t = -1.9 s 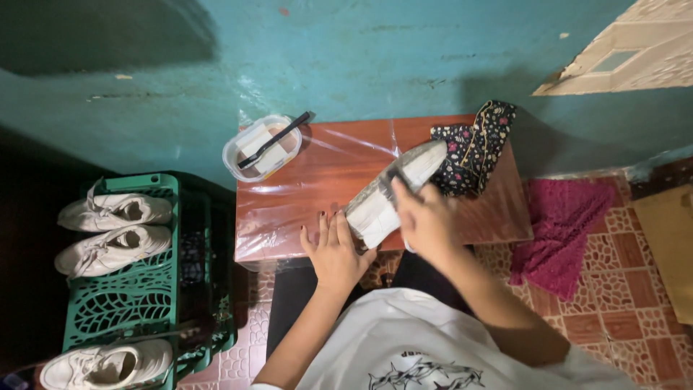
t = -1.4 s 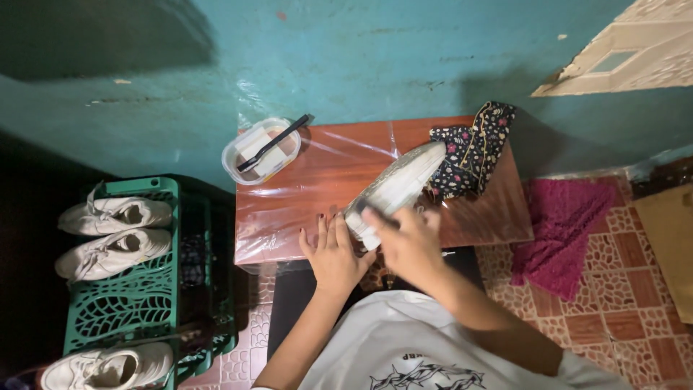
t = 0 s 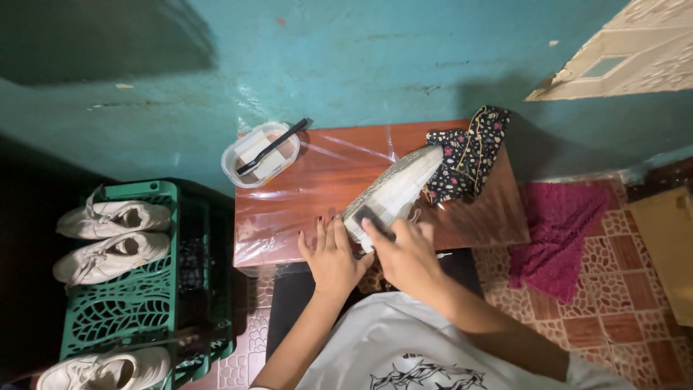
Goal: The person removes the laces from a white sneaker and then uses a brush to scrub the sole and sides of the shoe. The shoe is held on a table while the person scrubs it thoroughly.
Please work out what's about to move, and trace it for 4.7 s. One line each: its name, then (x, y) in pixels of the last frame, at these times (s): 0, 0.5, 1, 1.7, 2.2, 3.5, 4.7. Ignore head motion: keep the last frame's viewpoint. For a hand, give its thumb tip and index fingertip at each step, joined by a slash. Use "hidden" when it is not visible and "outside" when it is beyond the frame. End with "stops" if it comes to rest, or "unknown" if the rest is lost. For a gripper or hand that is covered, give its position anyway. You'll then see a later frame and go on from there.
black scrub brush with clear handle: (370, 221) (396, 193) (384, 200) (402, 186) (371, 214) (399, 196) (388, 208)
right hand: (378, 248)/(364, 226) (399, 219)/(391, 194) (392, 225)/(382, 200) (409, 210)/(399, 191) (379, 238)/(366, 220) (382, 213)/(391, 191) (368, 226)/(385, 194)

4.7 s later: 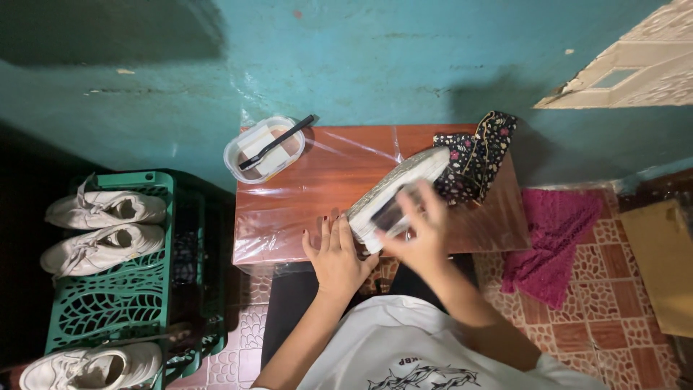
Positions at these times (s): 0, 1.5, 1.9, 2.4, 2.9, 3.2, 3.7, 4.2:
black scrub brush with clear handle: (396, 210) (423, 190) (416, 192) (411, 200) (407, 200) (419, 183) (444, 171) (437, 175)
left hand: (381, 247)/(344, 215) (383, 248)/(349, 218) (381, 245)/(349, 217) (385, 249)/(349, 218) (390, 248)/(350, 218) (385, 251)/(351, 216) (365, 264)/(332, 234) (369, 259)/(337, 229)
right hand: (374, 227)/(394, 195) (405, 206)/(423, 180) (397, 208)/(415, 185) (396, 217)/(422, 180) (386, 213)/(412, 175) (401, 201)/(430, 162) (426, 193)/(471, 149) (421, 194)/(456, 152)

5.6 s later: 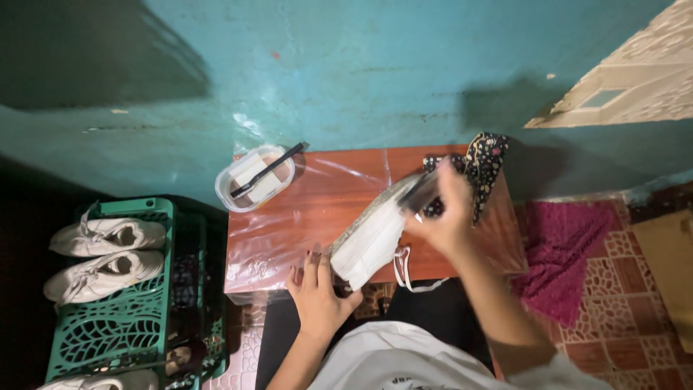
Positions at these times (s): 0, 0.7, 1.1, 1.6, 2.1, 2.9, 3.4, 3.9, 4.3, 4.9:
black scrub brush with clear handle: (421, 192) (438, 179) (408, 204) (433, 181) (436, 179) (414, 194) (411, 193) (430, 181) (402, 203) (408, 197)
right hand: (406, 204)/(444, 167) (422, 194)/(472, 145) (399, 230)/(434, 172) (418, 199)/(470, 152) (420, 199)/(473, 150) (402, 218)/(448, 160) (399, 219)/(442, 158) (421, 194)/(471, 149) (392, 230)/(434, 167) (398, 224)/(442, 163)

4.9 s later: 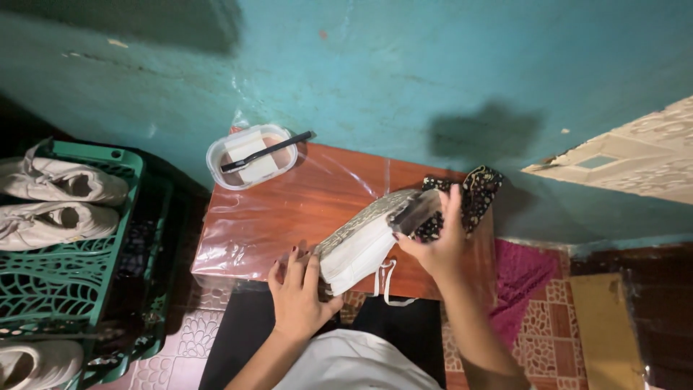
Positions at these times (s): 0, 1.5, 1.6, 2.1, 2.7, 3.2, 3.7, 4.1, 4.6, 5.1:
black scrub brush with clear handle: (416, 212) (443, 197) (437, 201) (440, 196) (437, 199) (437, 204) (418, 207) (440, 195) (424, 207) (419, 208)
right hand: (400, 237)/(456, 187) (431, 209)/(490, 176) (423, 214)/(485, 179) (427, 214)/(486, 181) (421, 217)/(483, 182) (417, 220)/(477, 191) (402, 227)/(449, 188) (429, 212)/(472, 186) (404, 228)/(453, 196) (399, 224)/(425, 199)

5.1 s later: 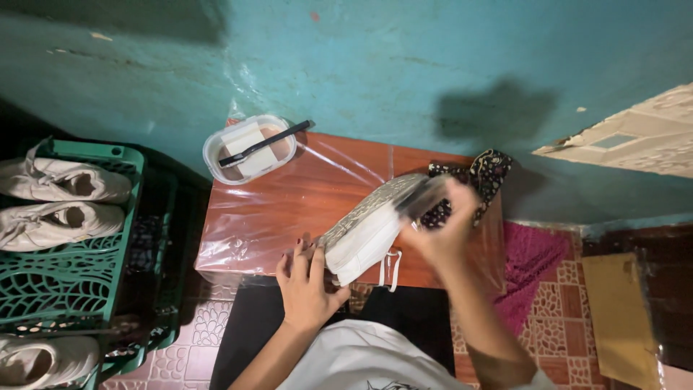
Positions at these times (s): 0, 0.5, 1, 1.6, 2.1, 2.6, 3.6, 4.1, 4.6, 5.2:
black scrub brush with clear handle: (422, 197) (442, 190) (406, 212) (416, 204) (432, 189) (435, 190) (385, 227) (372, 252) (417, 216) (413, 222)
right hand: (402, 215)/(428, 188) (430, 204)/(478, 179) (387, 242)/(440, 205) (404, 228)/(451, 190) (424, 211)/(466, 182) (414, 210)/(472, 183) (363, 251)/(414, 221) (353, 278)/(395, 240) (394, 233)/(449, 202) (388, 241)/(437, 205)

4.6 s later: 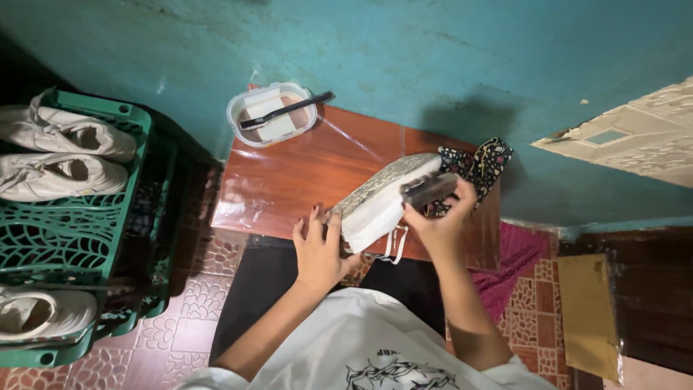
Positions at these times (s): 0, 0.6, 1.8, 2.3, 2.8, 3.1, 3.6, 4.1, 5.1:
black scrub brush with clear handle: (430, 191) (425, 197) (463, 163) (445, 168) (448, 169) (452, 166) (460, 162) (433, 179) (460, 162)
right hand: (407, 206)/(462, 179) (399, 214)/(450, 182) (448, 180)/(489, 154) (426, 191)/(474, 152) (431, 187)/(471, 154) (433, 182)/(475, 151) (443, 178)/(491, 150) (412, 199)/(464, 163) (447, 174)/(490, 146)

